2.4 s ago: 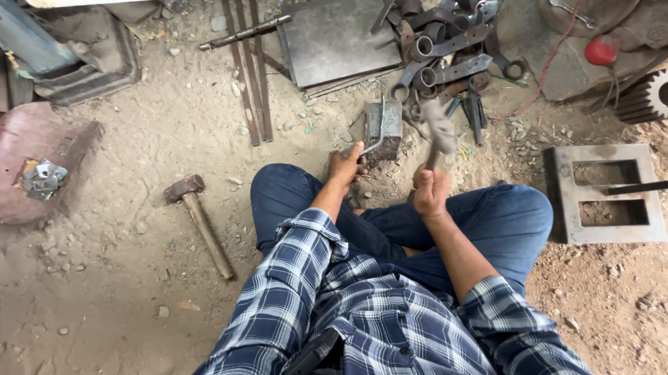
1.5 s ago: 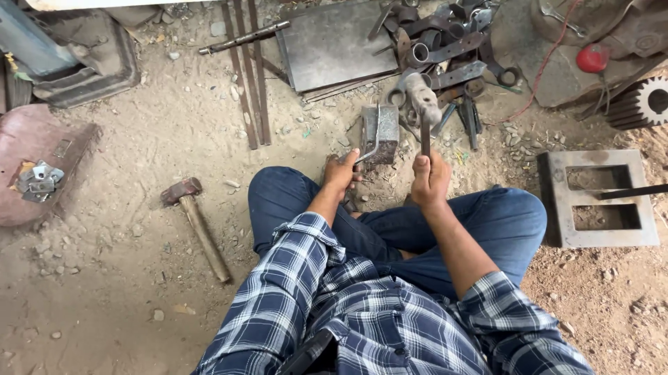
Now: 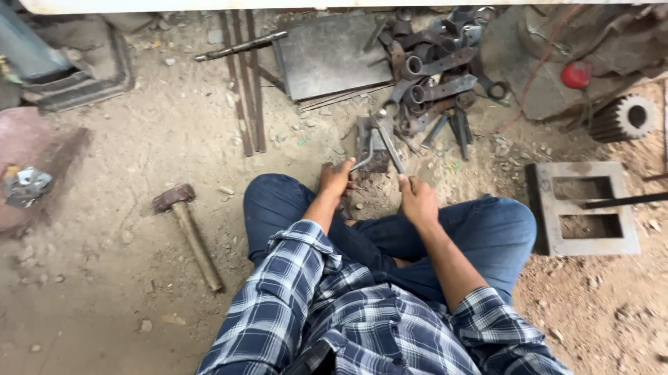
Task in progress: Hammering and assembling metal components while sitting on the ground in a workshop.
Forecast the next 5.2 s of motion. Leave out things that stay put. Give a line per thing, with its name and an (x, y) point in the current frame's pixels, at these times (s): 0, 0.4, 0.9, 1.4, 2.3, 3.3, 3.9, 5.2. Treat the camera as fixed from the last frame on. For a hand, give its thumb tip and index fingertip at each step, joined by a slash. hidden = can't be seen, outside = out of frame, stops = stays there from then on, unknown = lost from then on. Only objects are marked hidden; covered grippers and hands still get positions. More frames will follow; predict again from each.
ball-peen hammer with metal handle: (392, 154) (403, 164) (401, 154) (391, 154) (407, 153) (393, 156) (399, 155) (399, 152)
bent metal bracket with ring end: (369, 155) (371, 150) (360, 142) (363, 145) (364, 150) (360, 147) (362, 150) (355, 147)
left hand: (354, 160)/(349, 167) (355, 154)/(350, 158) (361, 160)/(341, 148) (360, 165)/(347, 148) (334, 145)/(336, 148) (361, 161)/(346, 144) (346, 150)/(337, 146) (359, 164)/(343, 147)

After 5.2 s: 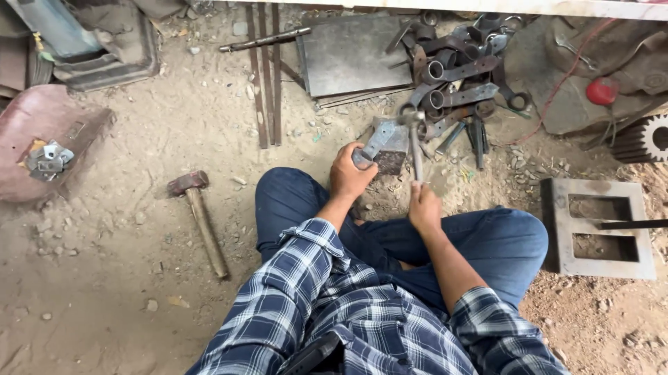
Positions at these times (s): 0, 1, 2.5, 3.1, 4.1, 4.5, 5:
ball-peen hammer with metal handle: (416, 155) (412, 158) (413, 151) (410, 160) (436, 153) (408, 161) (410, 157)
right hand: (416, 182)/(419, 190) (411, 182)/(413, 187) (417, 177)/(416, 191) (412, 184)/(411, 198) (431, 180)/(424, 188) (412, 185)/(409, 198) (415, 180)/(414, 193)

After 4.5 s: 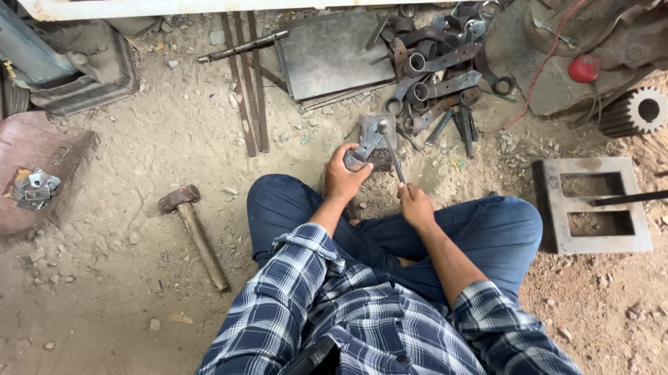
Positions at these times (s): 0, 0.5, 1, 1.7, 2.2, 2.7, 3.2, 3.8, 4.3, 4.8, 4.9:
ball-peen hammer with metal handle: (395, 158) (395, 154) (399, 154) (399, 154) (422, 152) (437, 161) (436, 164) (421, 158) (404, 158) stops
left hand: (370, 165)/(356, 149) (370, 165)/(356, 148) (371, 165)/(356, 147) (346, 152)/(336, 144) (371, 163)/(357, 146) (368, 164)/(353, 147) (368, 164)/(353, 147) (366, 163)/(351, 145) (363, 161)/(348, 144) (332, 144)/(339, 148) (334, 145)/(340, 150)
right hand: (400, 182)/(399, 194) (403, 176)/(403, 190) (407, 177)/(406, 197) (402, 178)/(403, 196) (421, 178)/(412, 190) (429, 183)/(417, 191) (426, 181)/(418, 191) (414, 182)/(407, 186) (409, 179)/(411, 192) stops

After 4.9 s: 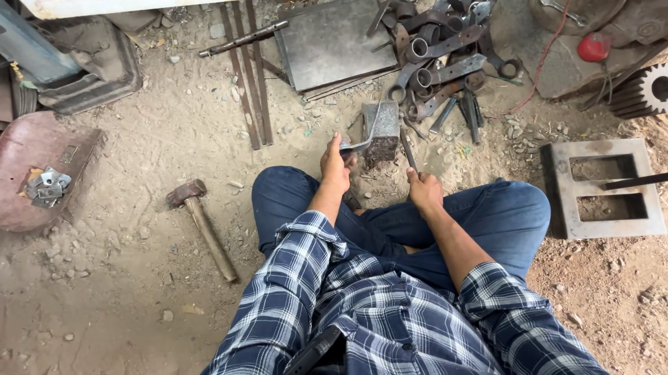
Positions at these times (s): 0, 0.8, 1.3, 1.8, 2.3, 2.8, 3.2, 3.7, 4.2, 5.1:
ball-peen hammer with metal handle: (408, 149) (431, 138) (417, 156) (419, 152) (419, 137) (423, 134) (408, 125) (387, 146) (416, 144) (422, 162)
bent metal bracket with ring end: (369, 139) (375, 132) (367, 119) (389, 95) (394, 98) (391, 107) (394, 106) (394, 110) (390, 109) (382, 112)
left hand: (336, 134)/(343, 140) (360, 134)/(377, 143) (357, 128)/(372, 135) (396, 132)/(377, 111) (392, 136)/(372, 112) (389, 144)/(371, 118) (392, 144)/(375, 122) (389, 146)/(371, 125) (390, 144)/(372, 124) (380, 150)/(361, 129)
right hand: (411, 168)/(412, 181) (430, 163)/(419, 171) (420, 171)/(414, 183) (421, 170)/(416, 182) (422, 156)/(421, 167) (421, 150)/(426, 159) (406, 141)/(412, 151) (394, 158)/(404, 168) (417, 162)/(423, 175) (418, 176)/(426, 190)

